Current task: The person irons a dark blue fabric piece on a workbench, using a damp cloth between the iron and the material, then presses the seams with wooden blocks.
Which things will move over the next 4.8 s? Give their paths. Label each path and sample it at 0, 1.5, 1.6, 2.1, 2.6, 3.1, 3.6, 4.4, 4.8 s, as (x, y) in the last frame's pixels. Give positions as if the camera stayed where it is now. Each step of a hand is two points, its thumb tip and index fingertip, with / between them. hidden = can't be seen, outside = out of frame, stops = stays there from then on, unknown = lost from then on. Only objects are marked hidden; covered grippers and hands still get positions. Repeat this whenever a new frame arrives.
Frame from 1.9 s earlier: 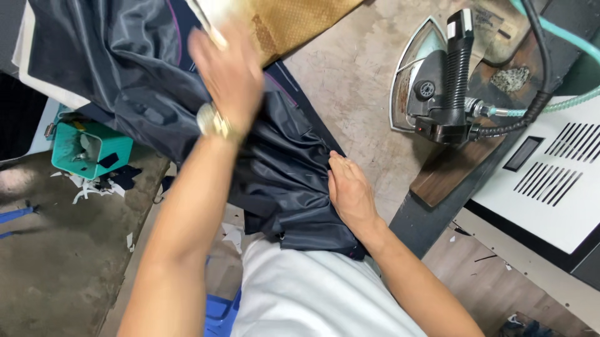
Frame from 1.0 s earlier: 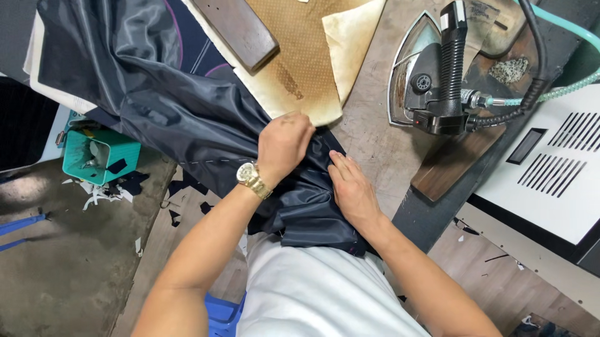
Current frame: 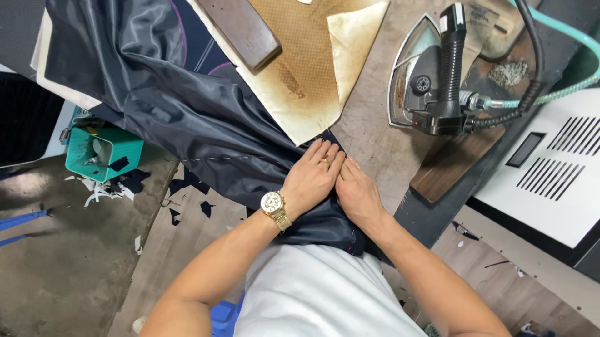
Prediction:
dark blue lined jacket: (197, 122) (204, 129) (200, 128) (207, 128) stops
steam iron with black handle: (436, 79) (299, 97) (299, 96) (307, 97) (312, 102) (301, 93) (290, 83) (288, 83) (298, 91)
left hand: (338, 166)/(345, 153) (336, 178)/(335, 164) (339, 180)/(336, 168) (344, 200)/(341, 202) (340, 197)/(338, 204) (345, 198)/(342, 203) (346, 197)/(343, 200) (344, 194)/(342, 197) (345, 194)/(345, 189)
right hand: (336, 183)/(332, 166) (273, 79)/(307, 79) (276, 77)/(309, 78) (286, 82)/(320, 71) (287, 85)/(323, 75) (273, 71)/(307, 70) (262, 59)/(296, 56) (259, 55)/(292, 53) (269, 69)/(304, 75)

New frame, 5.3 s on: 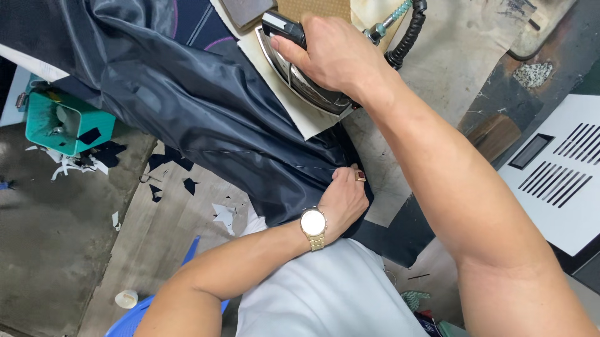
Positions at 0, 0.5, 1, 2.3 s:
steam iron with black handle: (307, 67) (316, 72) (331, 88) (324, 77)
right hand: (274, 41)/(312, 49) (288, 36)/(326, 54) (305, 62)/(339, 73) (301, 42)/(331, 40)

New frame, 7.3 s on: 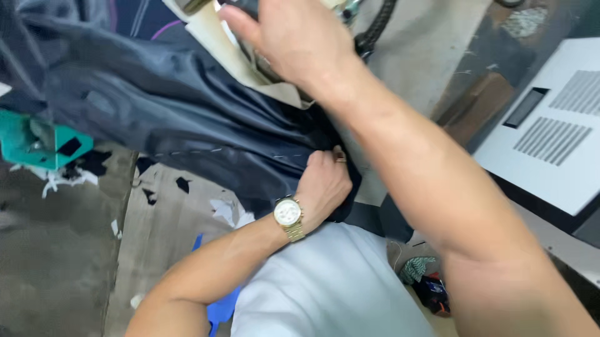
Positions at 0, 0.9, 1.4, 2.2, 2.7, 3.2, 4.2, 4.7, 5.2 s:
dark blue lined jacket: (178, 103) (152, 74) stops
steam iron with black handle: hidden (290, 63) (292, 50) (327, 45) (387, 79) (397, 86) (397, 86) (394, 78) (437, 18)
short dark pressing block: hidden hidden hidden outside (279, 64) (263, 42) (271, 50) stops
left hand: (338, 174)/(338, 163) (215, 85)/(225, 92) unknown

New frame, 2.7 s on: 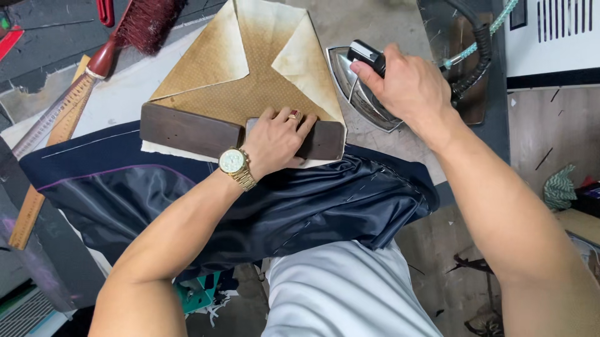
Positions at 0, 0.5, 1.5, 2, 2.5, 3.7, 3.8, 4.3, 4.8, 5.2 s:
steam iron with black handle: (380, 86) (391, 85) (391, 85) (382, 79) (380, 16) stops
short dark pressing block: (302, 139) (284, 136) (290, 134) stops
left hand: (306, 162)/(313, 113) (212, 165)/(220, 116) (212, 157)/(215, 118) (268, 156)/(258, 137) (265, 159)/(258, 138) (261, 165)/(253, 142) (263, 165)/(256, 142) (217, 307)/(205, 297) outside outside
right hand: (355, 67)/(393, 71) (283, 160)/(287, 130) (276, 161)/(277, 129) (368, 82)/(384, 45) (325, 63)/(332, 45) (274, 161)/(276, 135) (276, 160)/(277, 134) (279, 155)/(280, 133) (181, 260)/(174, 257) (139, 305)/(128, 290)

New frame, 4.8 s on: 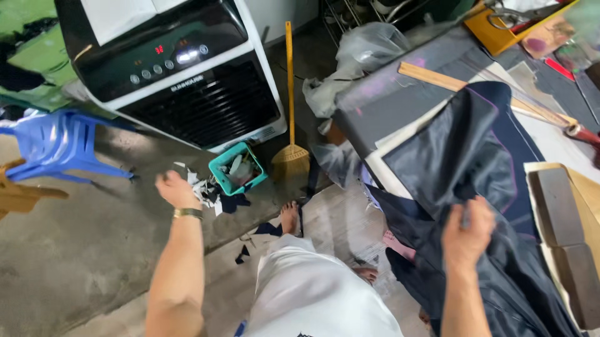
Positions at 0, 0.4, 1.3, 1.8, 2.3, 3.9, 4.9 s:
long dark pressing block: (557, 206) (557, 206) (557, 206) (557, 206) (569, 203) hidden outside
short dark pressing block: (581, 286) (581, 286) (581, 286) (581, 286) (587, 280) outside outside
left hand: (168, 173)/(160, 173) (78, 93)/(88, 101) (156, 108)/(148, 111) (511, 192)/(525, 184) (556, 229)/(586, 228) unknown
right hand: (458, 207)/(467, 203) (359, 163)/(371, 152) (380, 168)/(391, 159) (593, 265)/outside (569, 266)/(587, 263) outside outside

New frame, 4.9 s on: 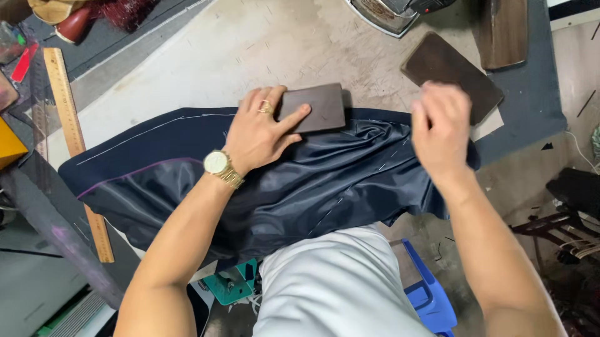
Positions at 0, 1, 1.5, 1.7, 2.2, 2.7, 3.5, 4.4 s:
dark blue lined jacket: (272, 183) (267, 185) (255, 188) (206, 196) (177, 196) (183, 206) stops
long dark pressing block: (300, 110) (267, 31) (267, 31) (267, 31) (267, 31) (267, 31) (269, 18) (105, 145)
left hand: (299, 135)/(303, 106) (116, 140)/(107, 127) (92, 182)/(69, 190) (14, 198)/outside outside (214, 192)/(196, 171) (251, 63)/(237, 9) (183, 163)/(173, 155)
right hand: (408, 106)/(414, 101) (369, 204)/(373, 198) (421, 147)/(437, 135) (351, 155)/(358, 150) (323, 215)/(335, 227) (336, 148)/(344, 152) (276, 138)/(289, 142) (299, 134)/(314, 122)

